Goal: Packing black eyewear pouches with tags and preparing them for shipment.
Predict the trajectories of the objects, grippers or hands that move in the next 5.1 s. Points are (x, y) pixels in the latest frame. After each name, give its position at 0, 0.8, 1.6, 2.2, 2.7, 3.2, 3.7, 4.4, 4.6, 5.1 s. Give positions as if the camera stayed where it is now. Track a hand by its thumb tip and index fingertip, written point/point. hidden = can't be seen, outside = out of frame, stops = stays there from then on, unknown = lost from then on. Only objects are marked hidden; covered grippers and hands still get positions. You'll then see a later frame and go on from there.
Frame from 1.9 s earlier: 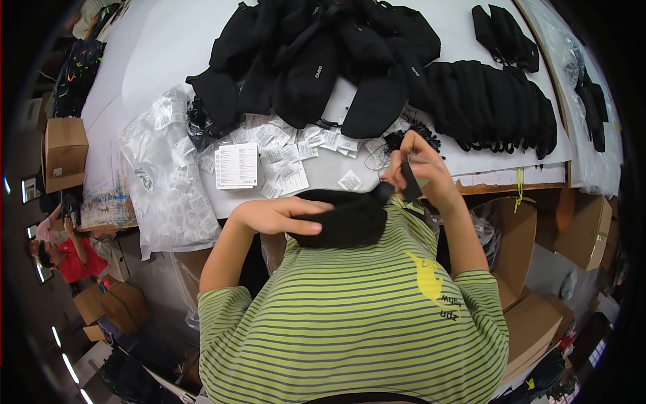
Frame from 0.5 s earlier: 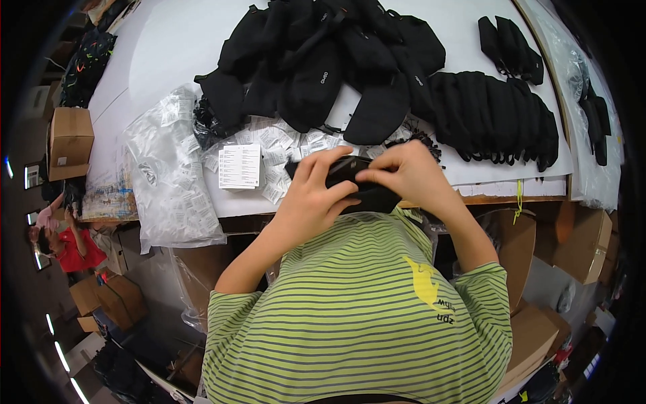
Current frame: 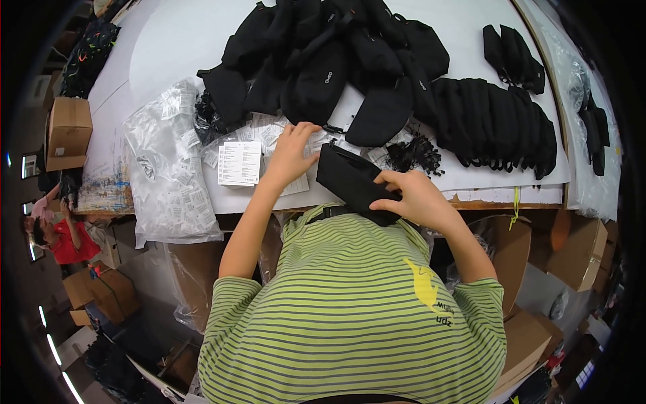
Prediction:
black zip pouch: (355, 183) (344, 165) (340, 190) (338, 150) (335, 166) (323, 170) (325, 157) (293, 134) (303, 137) (341, 164)
small white desiccant packet: (317, 139) (330, 141) (319, 195) hidden hidden (289, 183) (282, 169) hidden hidden hidden
left hand: (315, 145)/(318, 132) (330, 146)/(327, 136) (321, 205)/(322, 181) (305, 134)/(319, 135) (307, 141)/(317, 134) (276, 200)/(291, 194) (283, 185)/(298, 179) (298, 141)/(289, 122) (298, 136)/(288, 117) (348, 157)/(346, 139)
right hand: (375, 205)/(382, 189) (371, 180)/(372, 172) (384, 201)/(375, 193) (372, 129)/(360, 128) (362, 144)/(353, 138) (406, 196)/(385, 172) (417, 179)/(393, 156) (359, 154)/(360, 145) (367, 142)/(356, 146) (371, 111)/(376, 101)

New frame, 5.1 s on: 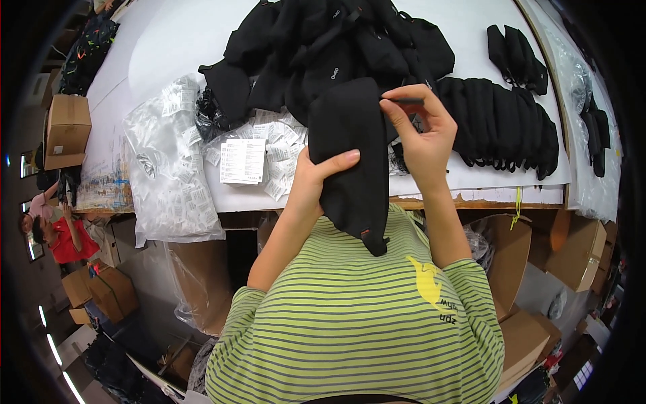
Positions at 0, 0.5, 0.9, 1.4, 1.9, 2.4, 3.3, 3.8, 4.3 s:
black zip pouch: (350, 162) (297, 131) (320, 122) (357, 165) (344, 170) (361, 185) (481, 102) stops
left hand: (357, 155)/(353, 136) (283, 110)/(302, 106) (290, 116)/(302, 105) (311, 169)/(295, 118) (282, 164)/(288, 157) (306, 184)/(309, 174) (234, 156)/(205, 149) (227, 157)/(213, 156) (216, 149)/(213, 152)
right hand: (380, 108)/(386, 99) (347, 198)/(352, 192) (357, 177)/(338, 150) (397, 168)/(390, 131) (413, 167)/(406, 143) (396, 196)/(384, 174) (469, 132)/(475, 110) (376, 124)/(383, 118) (363, 118)/(365, 116)

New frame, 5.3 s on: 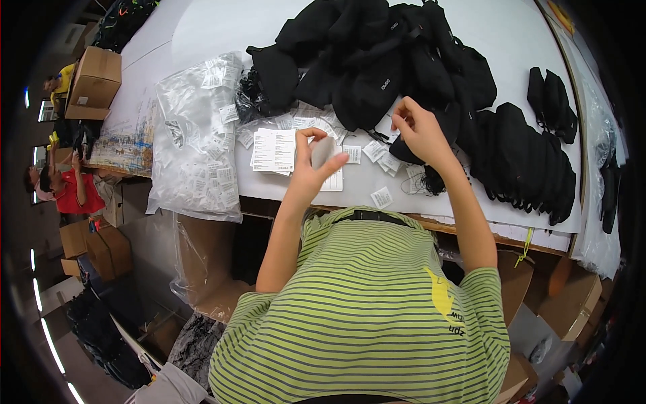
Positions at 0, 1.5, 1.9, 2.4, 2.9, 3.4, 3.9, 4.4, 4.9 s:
black zip pouch: hidden hidden hidden hidden hidden (348, 73) (356, 79) (358, 116) (361, 122)
black zip pouch: hidden hidden (377, 46) (377, 46) (387, 54) (424, 125) stops
black and white hang tag: (322, 153) (375, 191) (388, 192) (385, 170) (392, 177) (402, 173) (414, 184) (392, 184) (394, 172)
left hand: (343, 154)/(322, 135) (384, 171)/(385, 171) (387, 177)/(387, 176) (390, 144)/(387, 143) (365, 77)/(360, 55) (371, 128)/(364, 114) (385, 125)/(381, 120) (366, 167)/(366, 155) (361, 177)/(363, 167)
right hand: (396, 126)/(399, 126) (387, 173)/(393, 167) (391, 179)/(394, 175) (399, 172)/(400, 177) (404, 179)/(405, 182) (411, 177)/(411, 179) (406, 162)/(406, 165) (383, 167)/(384, 165) (371, 182)/(372, 175)

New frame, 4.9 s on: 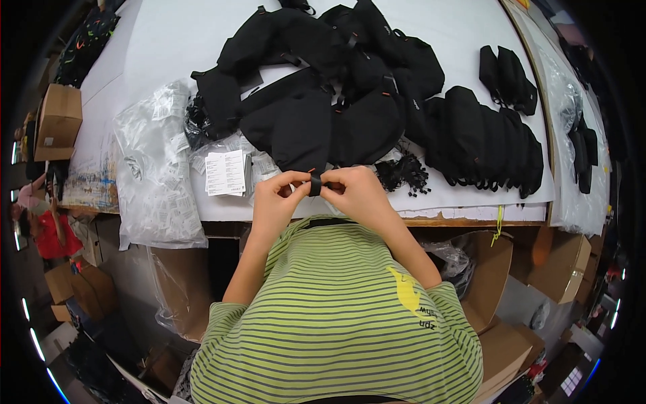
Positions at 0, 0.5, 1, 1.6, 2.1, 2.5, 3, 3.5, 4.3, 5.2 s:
black zip pouch: (303, 133) (299, 131) (298, 131) (298, 131) (298, 131) (298, 131) (298, 131) (298, 131) (336, 163) (319, 178)
black and white hang tag: (340, 178) (339, 165) (332, 165) (336, 163) (336, 164) (335, 166) (336, 166) (342, 156) (402, 217) (391, 232)
left hand: (310, 188)/(311, 177) (299, 174)/(300, 170) (328, 183)/(326, 180) (329, 183)/(324, 182) unknown
right hand: (320, 191)/(321, 183) (355, 166)/(358, 157) (344, 167)/(343, 169) (340, 171)/(342, 171) (341, 170)/(343, 170) (340, 171)/(343, 169) (340, 171)/(345, 171) (356, 155)/(349, 154) (347, 162)/(355, 156) (338, 170)/(349, 172)

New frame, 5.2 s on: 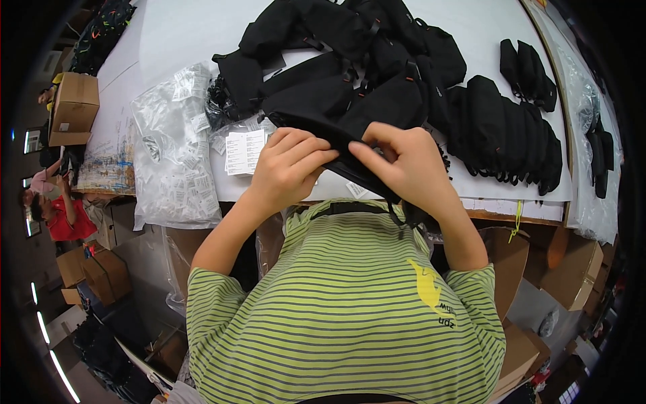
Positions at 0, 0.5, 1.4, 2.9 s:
black zip pouch: (343, 157) (324, 205) (330, 210) (354, 182)
black and white hang tag: (414, 214) (406, 220) (366, 125) hidden
left hand: (321, 165)/(328, 154) (313, 218)/(311, 216) (321, 224)/(329, 219) (288, 152)/(285, 136)
right hand: (362, 148)/(373, 152) (408, 224)/(400, 209) (386, 114)/(371, 133) (378, 195)/(380, 177)

